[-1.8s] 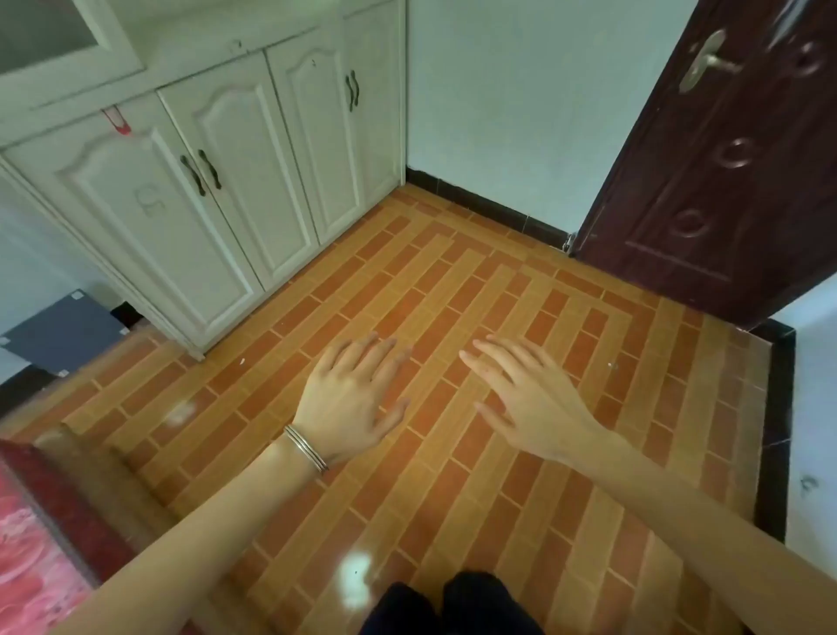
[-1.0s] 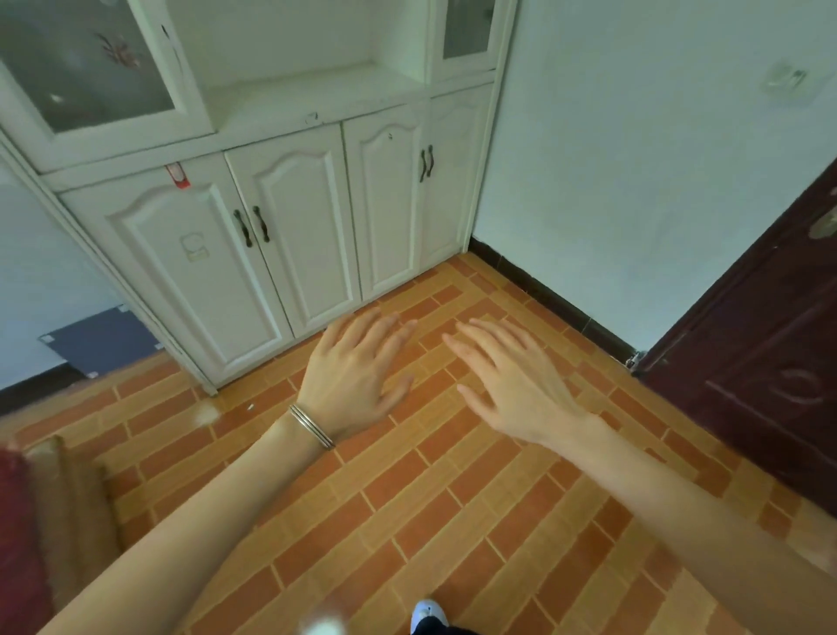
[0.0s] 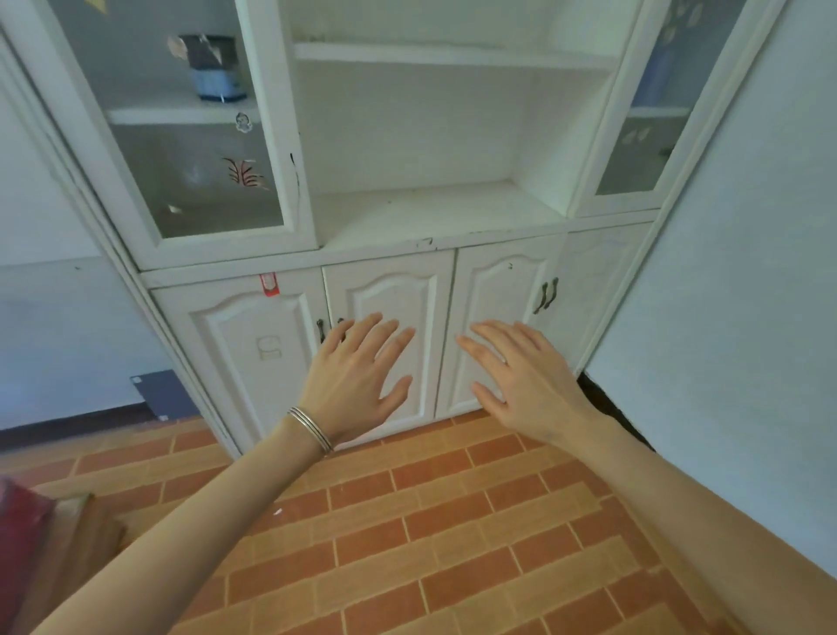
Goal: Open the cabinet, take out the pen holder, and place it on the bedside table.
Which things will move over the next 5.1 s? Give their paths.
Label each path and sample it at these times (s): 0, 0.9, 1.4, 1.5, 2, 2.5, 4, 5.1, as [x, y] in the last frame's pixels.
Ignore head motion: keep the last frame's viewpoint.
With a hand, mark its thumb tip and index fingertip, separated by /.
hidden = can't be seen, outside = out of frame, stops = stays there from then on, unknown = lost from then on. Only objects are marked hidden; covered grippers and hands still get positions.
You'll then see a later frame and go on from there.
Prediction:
white-framed glass cabinet door with red leaf and yellow stickers: [177, 98] [177, 98] [177, 98] [177, 98] [149, 45] [152, 52] outside outside
left hand: [406, 374]/[399, 336] [375, 219]/[361, 201] [318, 162]/[309, 143] [315, 160]/[309, 141] [300, 155]/[296, 147] [306, 174]/[297, 163] [53, 247]/[37, 255] [175, 138]/[164, 129]
right hand: [474, 380]/[466, 339] [413, 218]/[399, 198] [366, 170]/[357, 151] [360, 166]/[351, 148] [353, 165]/[343, 150] [340, 179]/[323, 161] [179, 236]/[158, 207] [255, 149]/[239, 118]

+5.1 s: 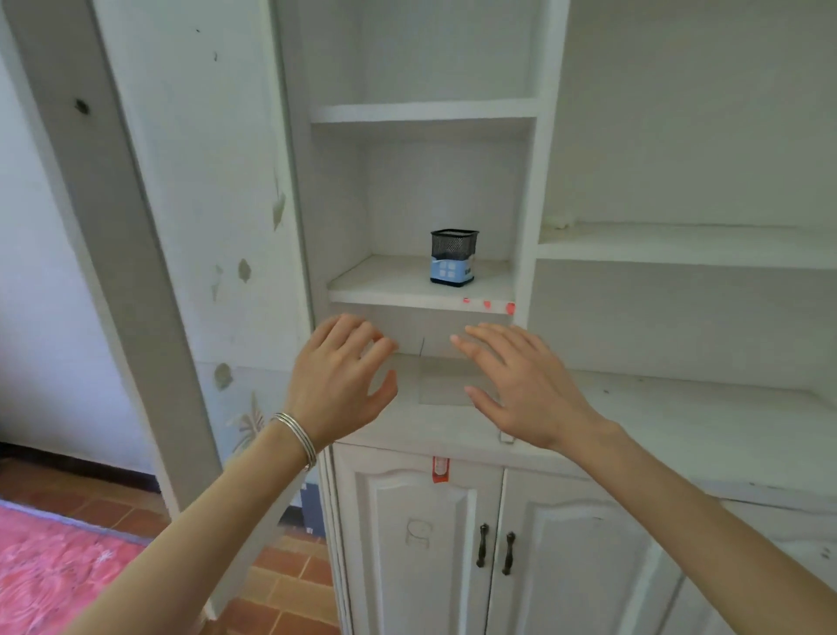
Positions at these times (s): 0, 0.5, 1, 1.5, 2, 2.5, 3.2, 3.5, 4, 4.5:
black mesh pen holder with blue label: [452, 258] [452, 258] [452, 258] [452, 258] [447, 265] [459, 263] [436, 263] [406, 283] [357, 488] hidden
left hand: [387, 364]/[381, 350] [454, 286]/[449, 272] [444, 290]/[437, 281] [428, 265]/[418, 253] [413, 285]/[407, 280] [420, 308]/[413, 295] [403, 324]/[399, 302] [396, 357]/[367, 334] outside unknown
right hand: [470, 384]/[461, 340] [523, 307]/[508, 275] [507, 292]/[497, 268] [479, 267]/[455, 234] [437, 236]/[433, 224] [466, 238]/[460, 232] [448, 235]/[449, 233] [425, 263]/[425, 260] [361, 450]/[357, 445] unknown

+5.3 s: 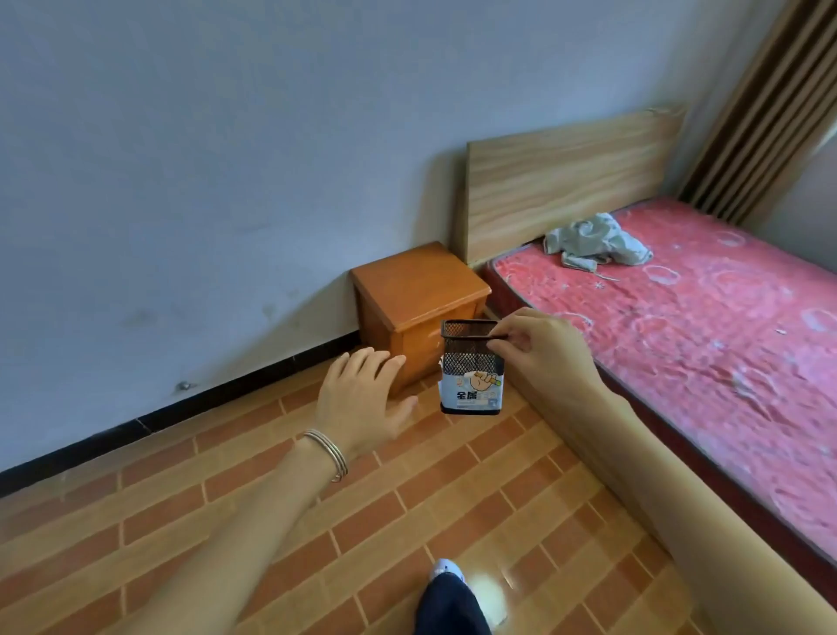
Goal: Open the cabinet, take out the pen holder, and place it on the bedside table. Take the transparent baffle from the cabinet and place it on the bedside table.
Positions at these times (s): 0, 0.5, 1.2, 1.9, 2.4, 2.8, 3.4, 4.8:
black mesh pen holder with blue label: [472, 368] [464, 244] [399, 182] [371, 252] [361, 252] [361, 250] [361, 250] hidden
left hand: [411, 395]/[393, 370] [429, 278]/[410, 274] [388, 204]/[374, 206] [380, 290]/[369, 282] [374, 296]/[363, 287] [373, 280]/[363, 272] [428, 166]/[422, 164] [571, 399]/[628, 433]
right hand: [491, 341]/[491, 340] [472, 227]/[472, 227] [405, 174]/[402, 175] [381, 254]/[378, 253] [370, 255]/[368, 254] [377, 253]/[372, 241] [446, 172]/[445, 163] [546, 456]/[606, 472]

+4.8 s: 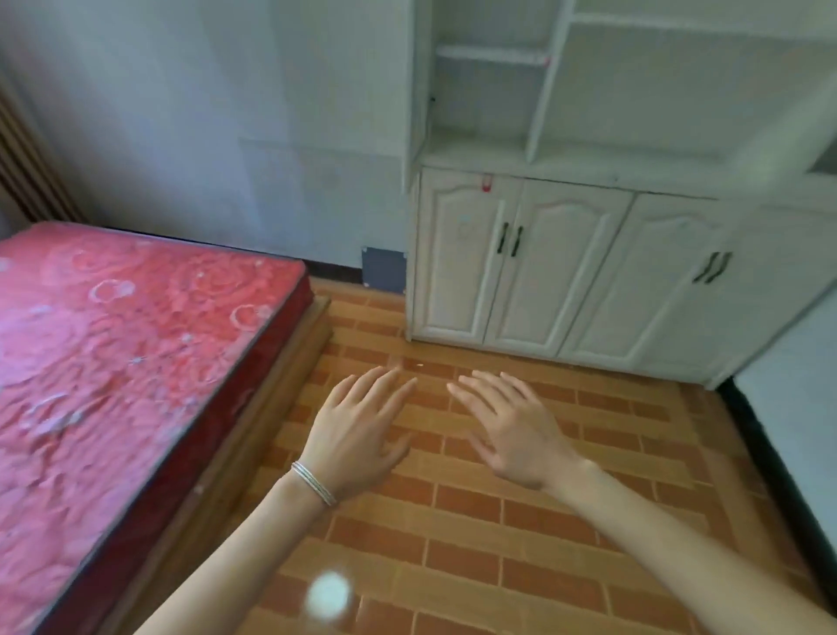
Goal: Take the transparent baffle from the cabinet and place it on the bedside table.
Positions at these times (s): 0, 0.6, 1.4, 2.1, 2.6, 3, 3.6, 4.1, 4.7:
transparent L-shaped plastic baffle: hidden hidden [499, 129] [499, 129] [499, 129] [498, 126] [487, 143] [493, 214] [438, 343]
left hand: [410, 437]/[408, 385] [564, 274]/[553, 245] [512, 161]/[508, 147] [506, 129]/[500, 122] [483, 138]/[488, 116] [477, 122]/[487, 124] [464, 142]/[469, 140] [463, 221]/[455, 221] [475, 444]/[451, 472]
right hand: [466, 436]/[452, 388] [605, 272]/[594, 245] [552, 155]/[548, 142] [538, 136]/[534, 118] [522, 130]/[518, 114] [518, 120]/[512, 112] [504, 133]/[502, 133] [479, 197]/[473, 197] [396, 331]/[389, 335]

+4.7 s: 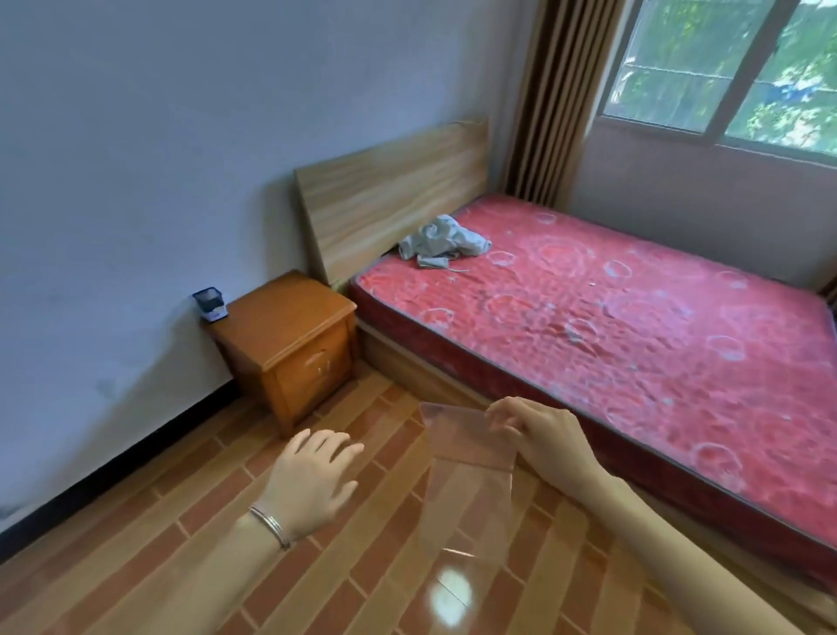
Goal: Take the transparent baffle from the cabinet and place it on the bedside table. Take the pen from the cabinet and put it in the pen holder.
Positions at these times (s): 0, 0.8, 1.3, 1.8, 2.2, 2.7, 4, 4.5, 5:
transparent L-shaped plastic baffle: [467, 474] [319, 277] [275, 252] [244, 267] [245, 283] [250, 300] [231, 288] [226, 254] [226, 254]
left hand: [353, 488]/[352, 468] [280, 340]/[277, 333] [259, 317]/[254, 301] [246, 309]/[242, 299] [258, 328]/[250, 317] [252, 332]/[236, 317] [231, 325]/[214, 315] [235, 269]/[227, 260] [322, 180]/[330, 174]
right hand: [496, 431]/[489, 418] [333, 252]/[327, 252] [280, 235]/[278, 235] [251, 260]/[249, 259] [258, 277]/[250, 274] [266, 316]/[260, 313] [249, 307]/[242, 305] [266, 247]/[259, 237] [341, 183]/[347, 172]

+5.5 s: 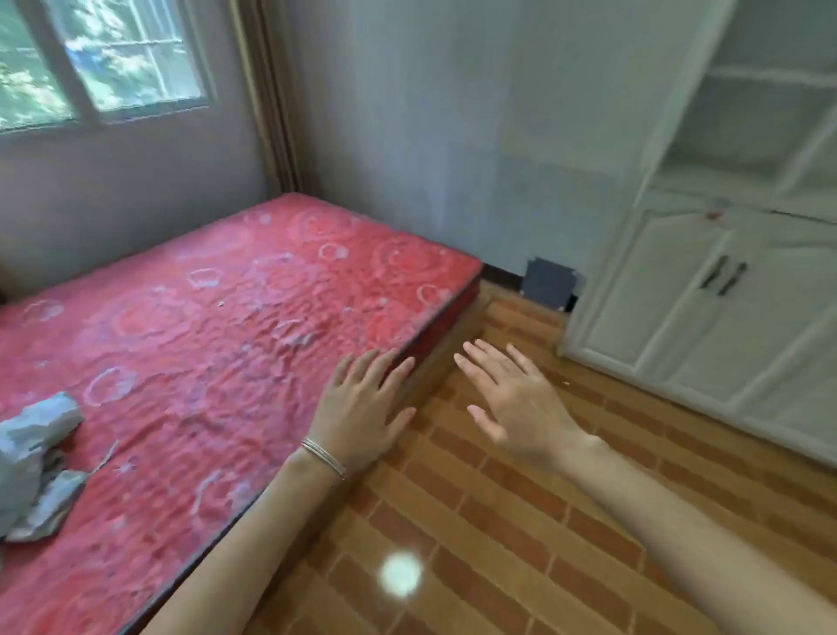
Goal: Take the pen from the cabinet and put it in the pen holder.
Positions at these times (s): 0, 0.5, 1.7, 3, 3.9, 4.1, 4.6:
left hand: [413, 409]/[404, 368] outside outside outside outside outside outside
right hand: [470, 410]/[460, 357] outside outside outside outside outside outside

